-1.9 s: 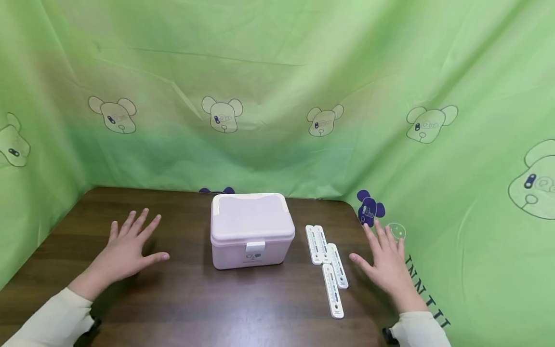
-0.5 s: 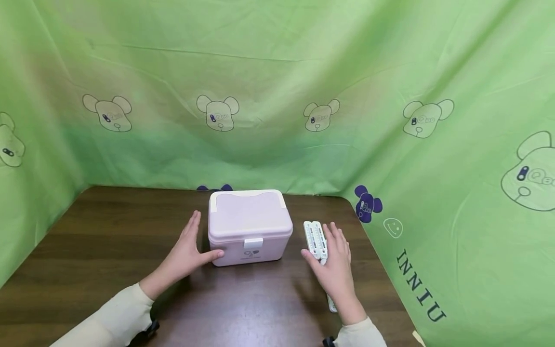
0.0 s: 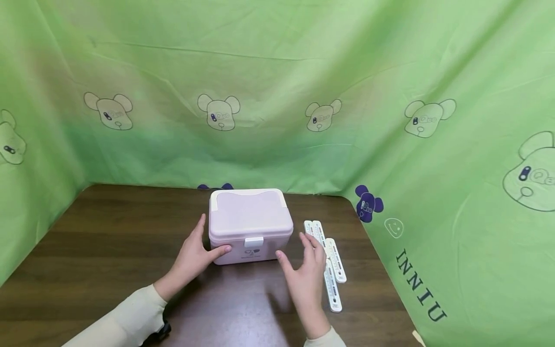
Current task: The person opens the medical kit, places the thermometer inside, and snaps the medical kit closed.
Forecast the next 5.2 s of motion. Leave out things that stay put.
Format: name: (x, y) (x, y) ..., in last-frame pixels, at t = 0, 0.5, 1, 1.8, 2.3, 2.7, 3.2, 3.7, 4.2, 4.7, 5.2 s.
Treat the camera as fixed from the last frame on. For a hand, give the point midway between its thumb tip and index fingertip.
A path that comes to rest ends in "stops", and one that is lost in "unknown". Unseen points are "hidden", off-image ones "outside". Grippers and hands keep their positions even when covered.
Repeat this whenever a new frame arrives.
left hand: (232, 230) (236, 229) (236, 230) (236, 231) (237, 231) (237, 232) (228, 229) (227, 229) (224, 224) (226, 178) (230, 168)
right hand: (304, 243) (272, 248) (267, 243) (267, 243) (271, 251) (272, 256) (304, 240) (301, 234) (305, 229) (307, 185) (302, 173)

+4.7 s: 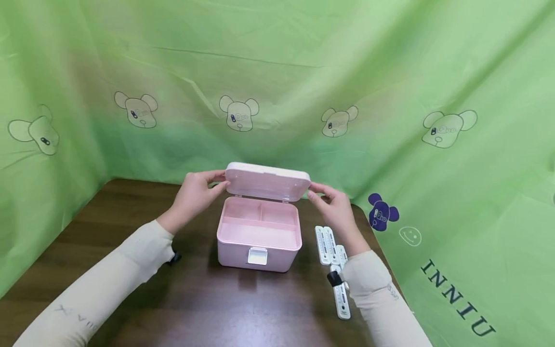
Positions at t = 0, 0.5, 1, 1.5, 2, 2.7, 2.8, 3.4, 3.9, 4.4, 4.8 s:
left hand: (243, 177) (247, 168) (247, 183) (247, 184) (247, 187) (246, 191) (246, 191) (246, 194) (240, 207) (244, 234) (246, 231)
right hand: (322, 189) (316, 176) (310, 189) (310, 192) (308, 196) (307, 200) (308, 201) (313, 201) (339, 216) (370, 247) (381, 268)

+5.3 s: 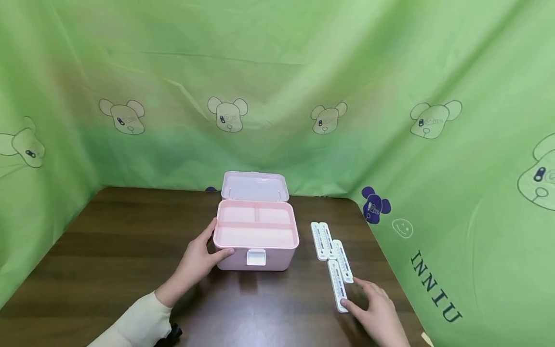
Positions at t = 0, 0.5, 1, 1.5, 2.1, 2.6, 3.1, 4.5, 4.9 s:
thermometer in white case: (337, 285) (337, 285) (337, 288) (338, 289) (341, 271) (341, 237) (323, 214) (253, 228) (245, 233)
right hand: (362, 289) (355, 298) (353, 300) (355, 302) (364, 282) (368, 246) (354, 218) (284, 221) (275, 228)

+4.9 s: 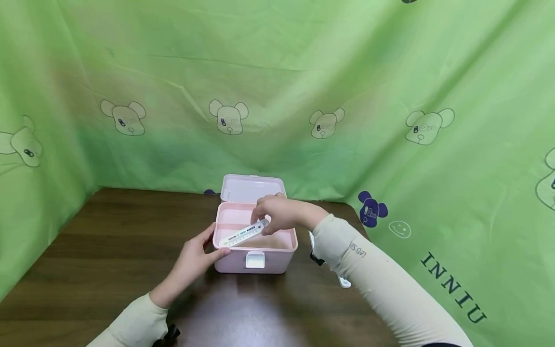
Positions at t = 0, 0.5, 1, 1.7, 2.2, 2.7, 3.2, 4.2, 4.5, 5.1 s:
thermometer in white case: (245, 232) (244, 237) (243, 241) (243, 244) stops
right hand: (274, 230) (276, 234) (275, 241) (275, 243) (277, 235) (302, 219) (332, 232) (360, 264) (363, 274) (356, 282)

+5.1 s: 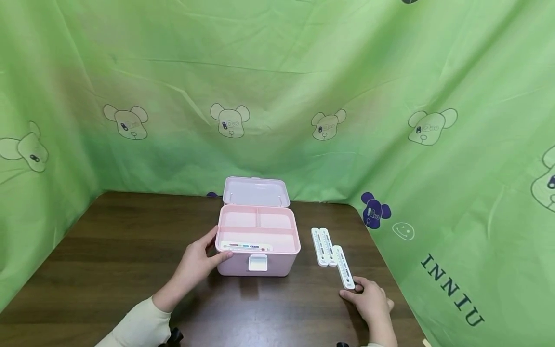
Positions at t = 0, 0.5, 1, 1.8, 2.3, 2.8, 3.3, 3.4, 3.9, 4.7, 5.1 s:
thermometer in white case: (343, 267) (343, 267) (352, 264) (355, 247) (344, 222) (319, 218) (296, 224) (290, 227) (281, 230) (258, 231) (251, 232)
right hand: (361, 284) (361, 283) (375, 278) (381, 261) (374, 237) (353, 222) (329, 221) (323, 223) (310, 222) (292, 226) (286, 229)

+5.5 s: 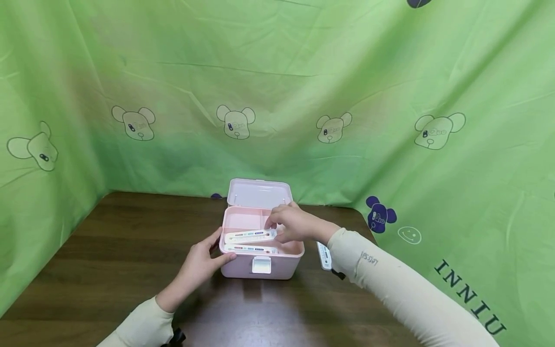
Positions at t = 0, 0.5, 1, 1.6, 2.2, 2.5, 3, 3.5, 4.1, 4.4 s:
right hand: (286, 235) (285, 242) (287, 241) (299, 227) (330, 220) (343, 225) (354, 242) (357, 256) (355, 267) (350, 266)

